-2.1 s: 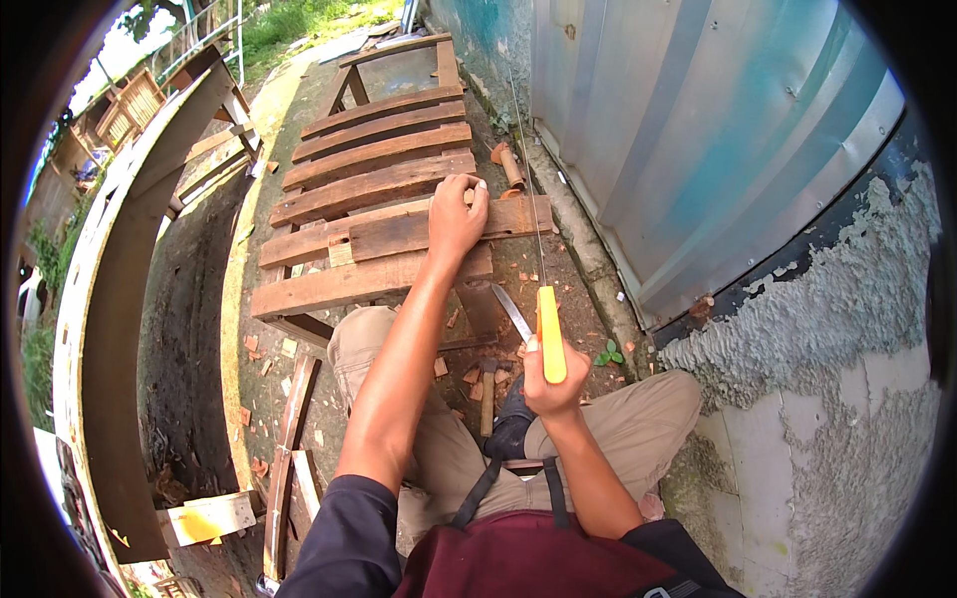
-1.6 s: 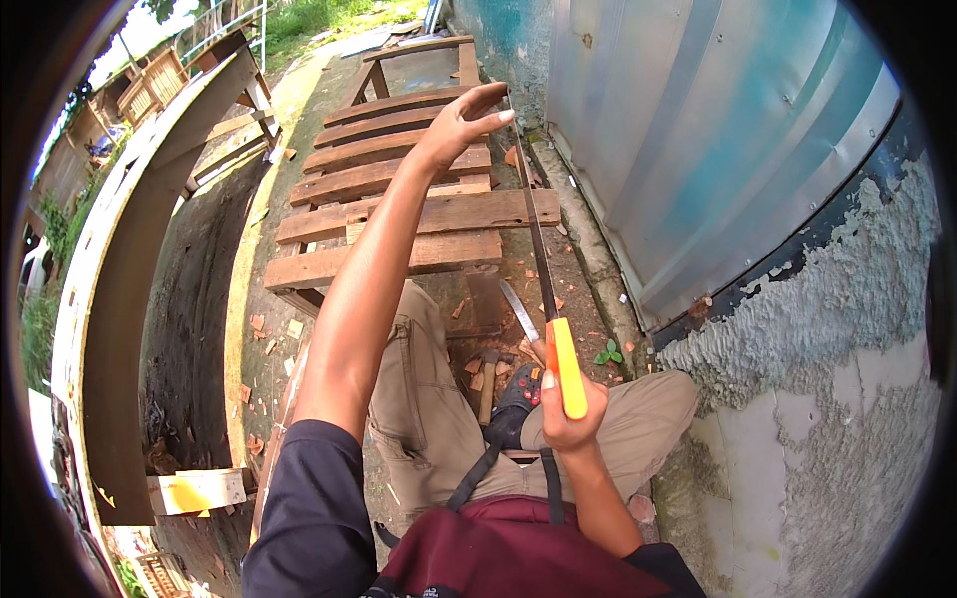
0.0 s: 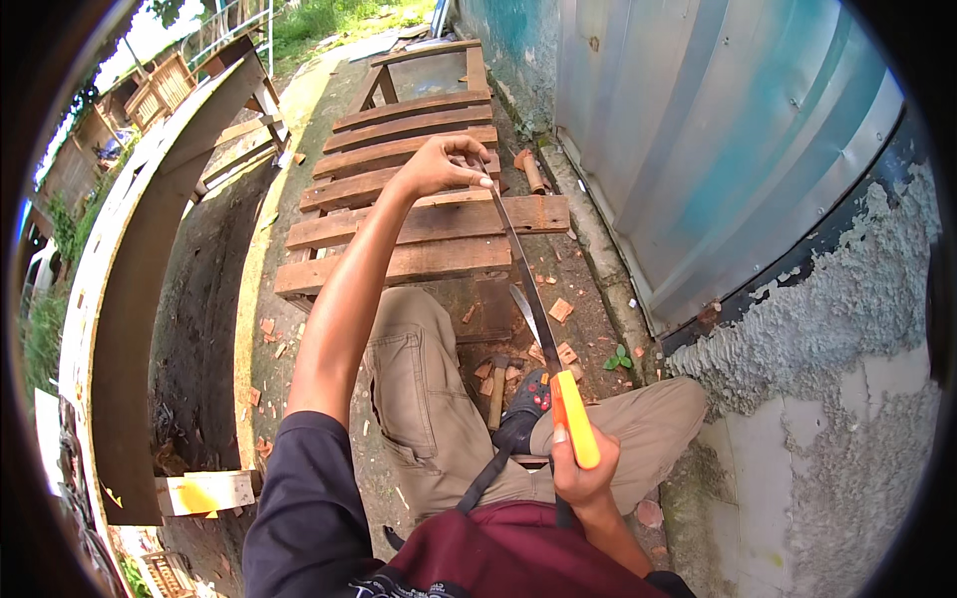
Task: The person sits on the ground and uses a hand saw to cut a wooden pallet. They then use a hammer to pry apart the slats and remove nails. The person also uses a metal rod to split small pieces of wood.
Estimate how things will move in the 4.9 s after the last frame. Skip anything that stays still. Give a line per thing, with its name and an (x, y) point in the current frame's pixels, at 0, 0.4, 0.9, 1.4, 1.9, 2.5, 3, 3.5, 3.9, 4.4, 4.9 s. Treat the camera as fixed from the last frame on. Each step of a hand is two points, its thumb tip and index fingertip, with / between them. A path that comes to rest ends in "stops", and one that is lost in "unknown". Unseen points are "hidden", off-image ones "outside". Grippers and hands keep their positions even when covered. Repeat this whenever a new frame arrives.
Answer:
hand saw with yellow-orange handle: (552, 359) (573, 319) (564, 302) (557, 310) (560, 299) (556, 317) (561, 339) (558, 304) (561, 211) (559, 255) (562, 321)
left hand: (485, 188)/(486, 158) (496, 157)/(492, 147) (522, 205)/(508, 191) (526, 209)/(511, 187) (518, 188)/(506, 195) (515, 194)/(504, 200) stops
right hand: (560, 429)/(561, 435) (560, 395)/(564, 405) (549, 372)/(550, 368) (543, 366)/(545, 363) (550, 350)/(553, 363) (549, 373)/(551, 376) (550, 396)/(551, 397) (549, 361)/(549, 365) (552, 272)/(552, 285) (554, 316)/(553, 325) (559, 379)/(556, 385)

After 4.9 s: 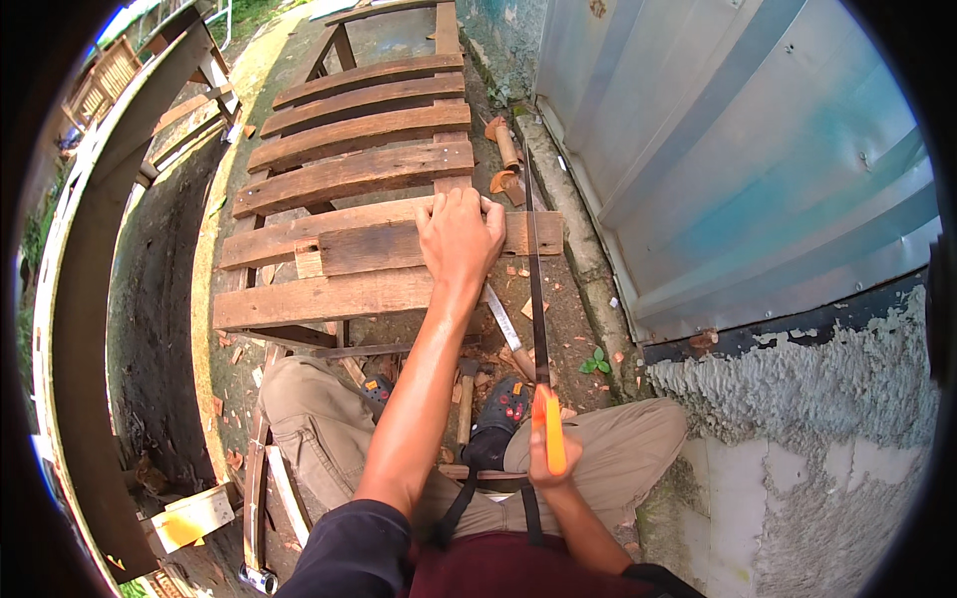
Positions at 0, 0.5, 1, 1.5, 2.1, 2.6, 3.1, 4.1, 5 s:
hand saw with yellow-orange handle: (541, 359) (534, 396) (534, 392) (539, 279) (544, 272) (548, 290) (541, 389) (538, 338) (547, 293)
short dark wooden plank: (441, 241) (441, 235) (446, 230) (446, 233) (447, 221) stops
left hand: (490, 203)/(478, 210) (484, 197)/(473, 201) (493, 189)/(480, 195) (485, 182)/(470, 191) (461, 175)/(438, 181) (457, 180)/(438, 183) (450, 188)/(432, 190) (455, 171)/(425, 184) (456, 175)/(430, 184)
right hand: (537, 427)/(533, 431) (523, 469)/(526, 469) (519, 460)/(520, 463) (515, 329)/(521, 349) (526, 336)/(526, 346) (541, 363)/(535, 374) (536, 445)/(533, 446) (526, 402)/(524, 409) (535, 361)/(532, 368)

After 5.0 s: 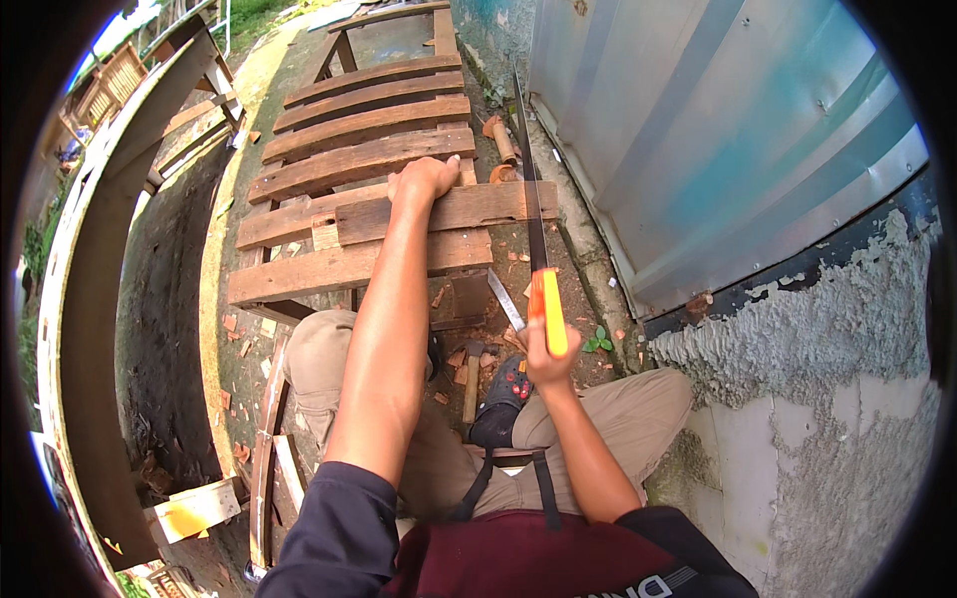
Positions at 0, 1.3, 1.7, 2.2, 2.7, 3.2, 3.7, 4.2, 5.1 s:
hand saw with yellow-orange handle: (540, 257) (549, 277) (547, 376) (540, 320) (535, 234) (534, 188) (536, 265) (534, 226) (547, 312)
left hand: (450, 160)/(427, 171) (452, 158)/(429, 171) (448, 164)/(425, 176) (446, 163)/(424, 172) (445, 162)/(426, 169) (444, 165)/(425, 170) (449, 165)/(429, 175) (466, 163)/(443, 172) (501, 223)/(455, 178)
right hand: (533, 322)/(531, 330) (536, 351)/(533, 361) (541, 440)/(538, 436) (534, 379)/(533, 384) (528, 307)/(527, 318) (526, 261)/(526, 280) (537, 336)/(534, 344) (520, 281)/(523, 283) (541, 379)/(540, 380)

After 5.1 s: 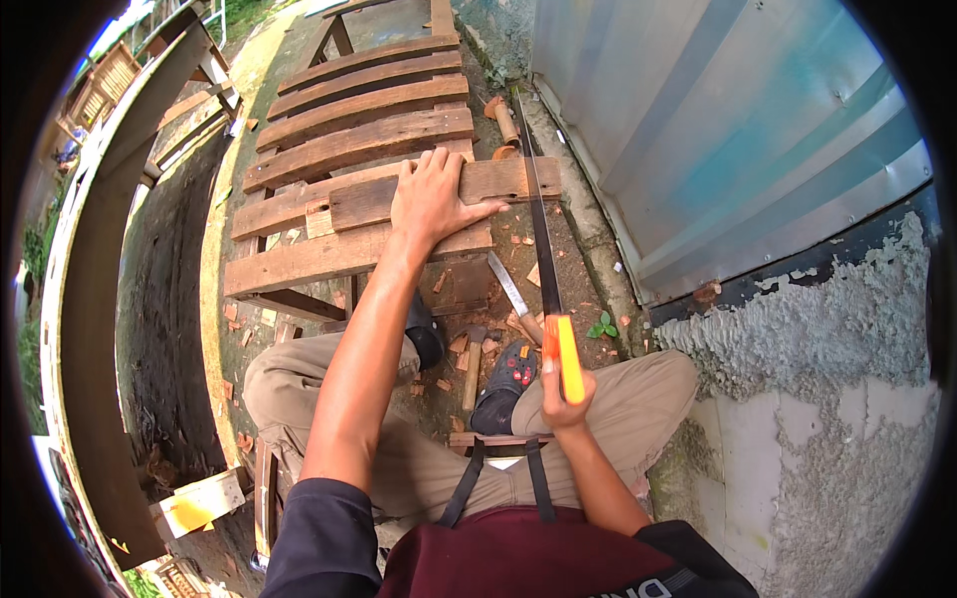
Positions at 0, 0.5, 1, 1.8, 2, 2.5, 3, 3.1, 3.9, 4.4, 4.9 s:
hand saw with yellow-orange handle: (552, 299) (551, 277) (564, 262) (585, 247) (583, 224) (573, 194) (566, 237) (566, 238) (546, 200) (552, 210) (563, 275)
short dark wooden plank: (446, 188) (447, 187) (449, 193) (450, 198) (454, 198) (449, 210) (455, 214) (453, 217) (453, 224) stops
left hand: (504, 207)/(457, 160) (500, 209)/(459, 165) (502, 206)/(460, 179) (486, 144)/(449, 155) (487, 148)/(450, 157) (490, 157)/(453, 160) (480, 177)/(449, 166) (476, 178)/(448, 168) (458, 194)/(450, 175) (457, 201)/(448, 180) (459, 204)/(449, 181)
right hand: (544, 368)/(543, 369) (541, 347)/(540, 349) (556, 342)/(555, 359) (592, 293)/(596, 292) (586, 258)/(590, 259) (599, 226)/(604, 238) (564, 299)/(570, 327) (549, 284)/(553, 324) (539, 248)/(542, 267) (551, 281)/(554, 298) (561, 331)/(561, 349)

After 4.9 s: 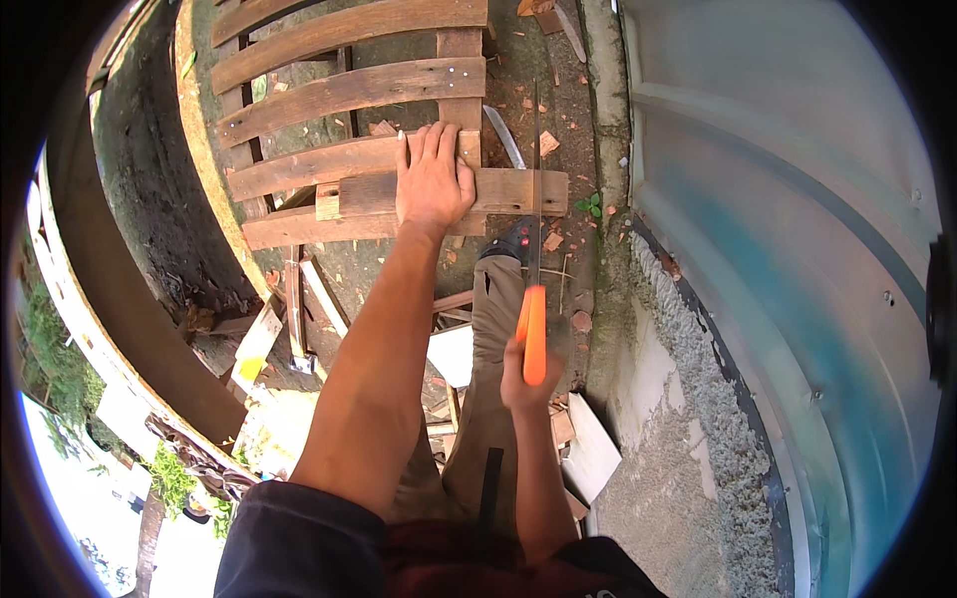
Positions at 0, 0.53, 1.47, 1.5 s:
hand saw with yellow-orange handle: (535, 277) (543, 263) (520, 381) (519, 379)
right hand: (513, 338)/(511, 344) (525, 329)/(524, 338) (500, 437)/(497, 441) (501, 429)/(498, 432)

